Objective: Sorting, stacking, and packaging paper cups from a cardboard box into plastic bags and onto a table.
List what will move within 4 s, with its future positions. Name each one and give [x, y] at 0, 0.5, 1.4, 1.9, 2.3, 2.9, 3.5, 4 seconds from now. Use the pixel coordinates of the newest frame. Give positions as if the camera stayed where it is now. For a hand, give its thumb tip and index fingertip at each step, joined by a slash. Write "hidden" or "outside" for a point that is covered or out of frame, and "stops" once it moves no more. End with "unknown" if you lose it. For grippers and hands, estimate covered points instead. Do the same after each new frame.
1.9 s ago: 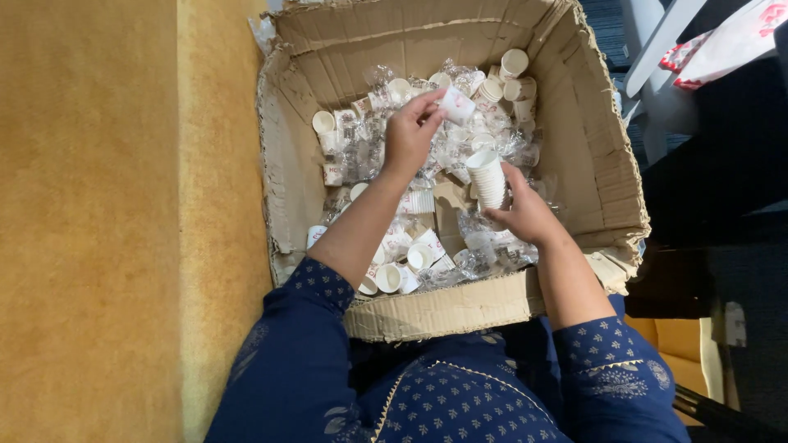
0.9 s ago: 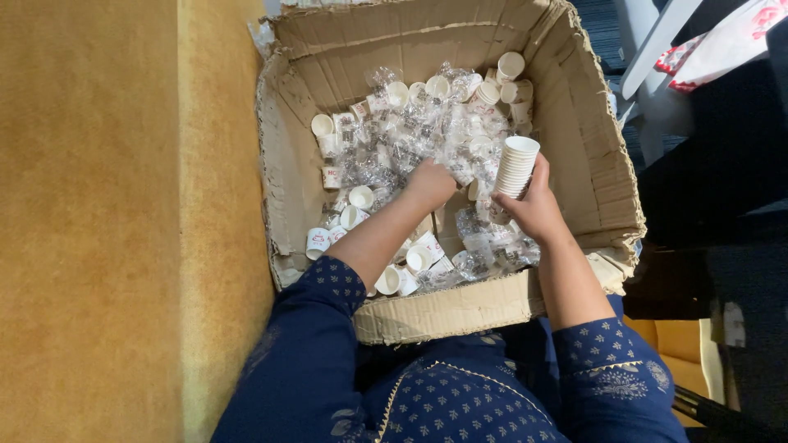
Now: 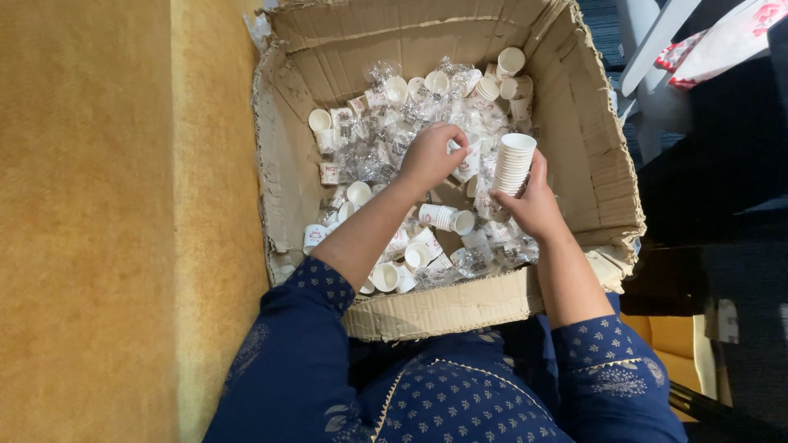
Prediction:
tall stack of paper cups: [512, 165] [490, 182] [519, 166] [487, 189] [493, 185] [522, 163] [557, 156] [561, 154]
clear plastic sleeve: hidden hidden hidden hidden [447, 133] [434, 136] [455, 144] [473, 149]
white printed paper cup: hidden [461, 197] [475, 178] [483, 167] hidden hidden hidden hidden
left hand: [465, 152]/[461, 149] [472, 140]/[468, 136] [457, 185]/[453, 182] [472, 168]/[470, 165] [454, 136]/[449, 139] [426, 131]/[404, 88] [463, 143]/[435, 136] [480, 167]/[464, 122]
right hand: [493, 194]/[529, 145] [483, 215]/[502, 161] [495, 194]/[546, 137] [481, 227]/[499, 158] [480, 218]/[507, 153] [496, 189]/[551, 134] [549, 164]/[601, 134] [540, 161]/[624, 139]

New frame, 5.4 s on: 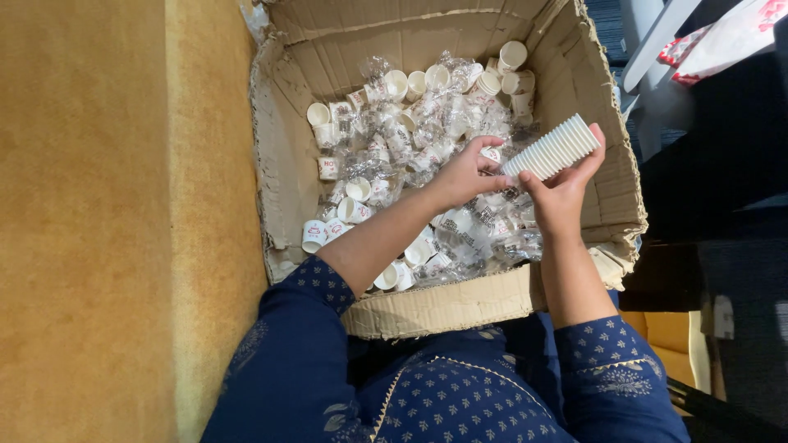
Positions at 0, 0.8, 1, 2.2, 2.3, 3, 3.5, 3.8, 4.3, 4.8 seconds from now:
tall stack of paper cups: [550, 150] [487, 199] [477, 189] [480, 190] [481, 194] [499, 206] [477, 194] [478, 197] [480, 218] [469, 219]
clear plastic sleeve: [483, 187] [484, 201] [477, 192] [481, 188] [483, 190] [503, 197] [480, 190] [481, 192] [483, 213] [470, 217]
left hand: [510, 183]/[500, 143] [509, 166]/[494, 125] [503, 160]/[500, 137] [498, 154]/[486, 152] [497, 159]/[489, 148] [504, 181]/[507, 166] [495, 159]/[489, 157] [488, 157]/[489, 151] [516, 191]/[507, 164] [501, 173]/[502, 163]
right hand: [521, 172]/[595, 127] [511, 177]/[510, 162] [503, 175]/[522, 153] [505, 180]/[509, 173] [512, 171]/[518, 169] [544, 165]/[547, 163] [493, 187]/[507, 171] [477, 199]/[488, 180] [520, 176]/[527, 177] [508, 191]/[509, 183]

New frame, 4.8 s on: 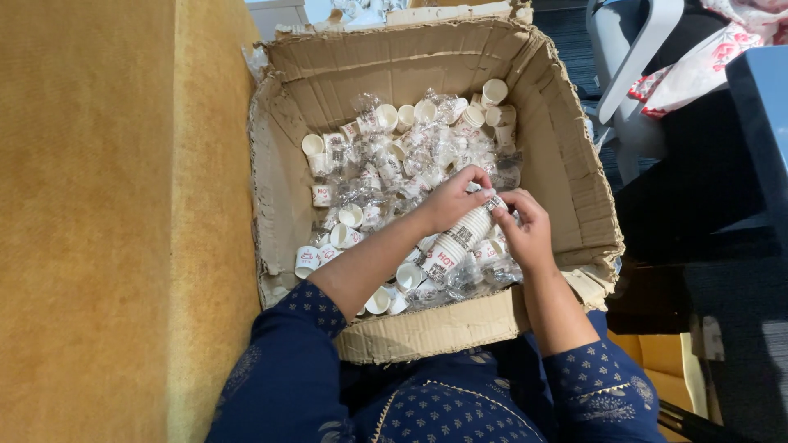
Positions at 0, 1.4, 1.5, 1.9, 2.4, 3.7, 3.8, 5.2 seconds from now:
tall stack of paper cups: [459, 239] [550, 184] [593, 196] [771, 230] outside hidden hidden hidden
clear plastic sleeve: [461, 236] [552, 185] [595, 196] [769, 231] outside hidden hidden hidden
left hand: [488, 195]/[488, 186] [554, 218]/[559, 178] [591, 225]/[599, 193] [755, 254]/[767, 203] outside outside outside [639, 247]/[671, 233]
right hand: [494, 211]/[495, 204] [568, 233]/[572, 212] [612, 274]/[619, 251] outside outside outside outside outside

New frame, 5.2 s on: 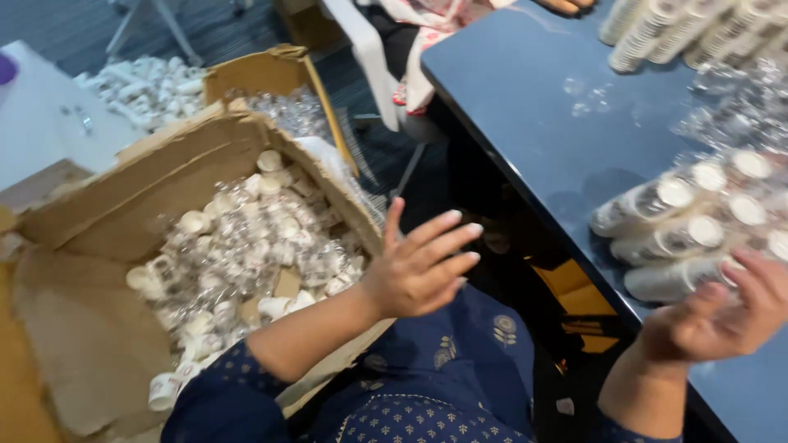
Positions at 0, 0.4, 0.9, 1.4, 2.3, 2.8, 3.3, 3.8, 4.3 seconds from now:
short stack of paper cups: hidden hidden hidden hidden [301, 240] [296, 249] [294, 253] [301, 282] [309, 276]
white printed paper cup: hidden hidden hidden hidden [309, 306] [294, 297] [291, 299] [290, 271] hidden
left hand: [460, 278]/[470, 258] [245, 312]/[231, 295] [290, 304]/[290, 293] [288, 307]/[283, 274] [299, 316]/[301, 308] [291, 285]/[281, 293] [287, 291]/[270, 286] [279, 267]/[281, 265] [299, 269]/[309, 268]
right hand: [717, 278]/[718, 258] [328, 286]/[320, 275] [334, 242]/[338, 233] [320, 305]/[326, 299] [305, 232]/[302, 226] [302, 244]/[303, 243] [301, 248]/[303, 245] [290, 268]/[293, 258] [284, 250]/[292, 255]

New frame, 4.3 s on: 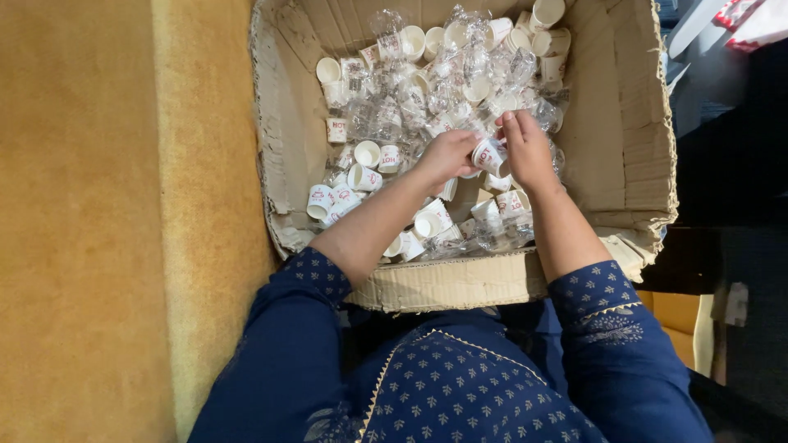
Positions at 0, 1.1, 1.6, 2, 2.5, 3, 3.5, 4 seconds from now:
short stack of paper cups: [490, 156] [505, 122] [507, 120] [488, 151] [548, 127] [507, 148] [503, 159] [501, 159]
white printed paper cup: hidden [487, 169] [493, 148] hidden hidden hidden hidden hidden
left hand: [478, 141]/[484, 147] [494, 165]/[493, 159] [490, 135]/[488, 132] [484, 126]/[471, 111] [479, 210]/[483, 199] [496, 182]/[485, 149] [454, 126]/[447, 112] [387, 133]/[388, 137]
right hand: [507, 116]/[500, 125] [518, 115]/[513, 112] [509, 130]/[515, 100] [484, 152]/[480, 120] [539, 117]/[547, 108] [506, 138]/[508, 136] [489, 163]/[492, 149] [489, 167]/[498, 149]

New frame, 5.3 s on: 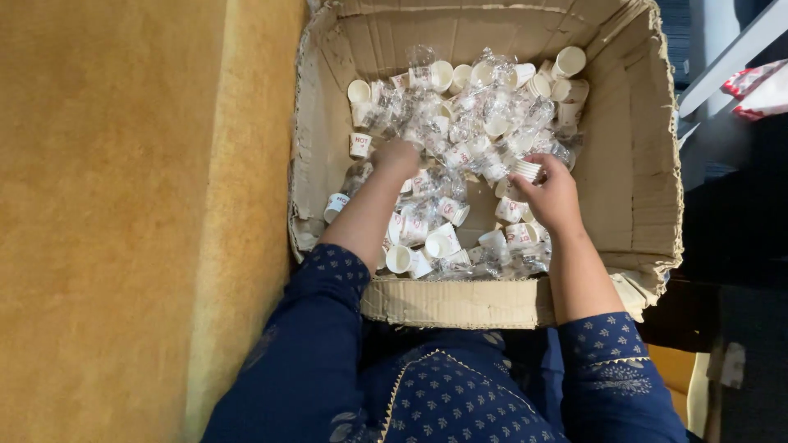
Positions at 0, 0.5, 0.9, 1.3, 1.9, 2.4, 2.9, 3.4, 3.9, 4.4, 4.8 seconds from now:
short stack of paper cups: [527, 172] [523, 176] [494, 186] [496, 189] [538, 169] [532, 171] [506, 180] [515, 174] [525, 174] stops
white printed paper cup: hidden hidden hidden hidden hidden [484, 202] [500, 152] hidden hidden hidden hidden
left hand: [408, 166]/[405, 162] [416, 159]/[416, 157] [496, 149]/[485, 143] [498, 168]/[497, 162] [469, 216]/[480, 208] [484, 193]/[497, 190] [491, 147]/[482, 130] [511, 165]/[512, 161] [436, 220]/[443, 217] [445, 234]/[445, 211] [466, 223]/[470, 219]
right hand: [511, 178]/[526, 161] [507, 183]/[520, 165] [485, 205]/[508, 152] [485, 210]/[501, 153] [520, 176]/[549, 162] [518, 176]/[546, 164] [502, 193]/[524, 152] [501, 190]/[517, 158] [511, 182]/[532, 163] stops

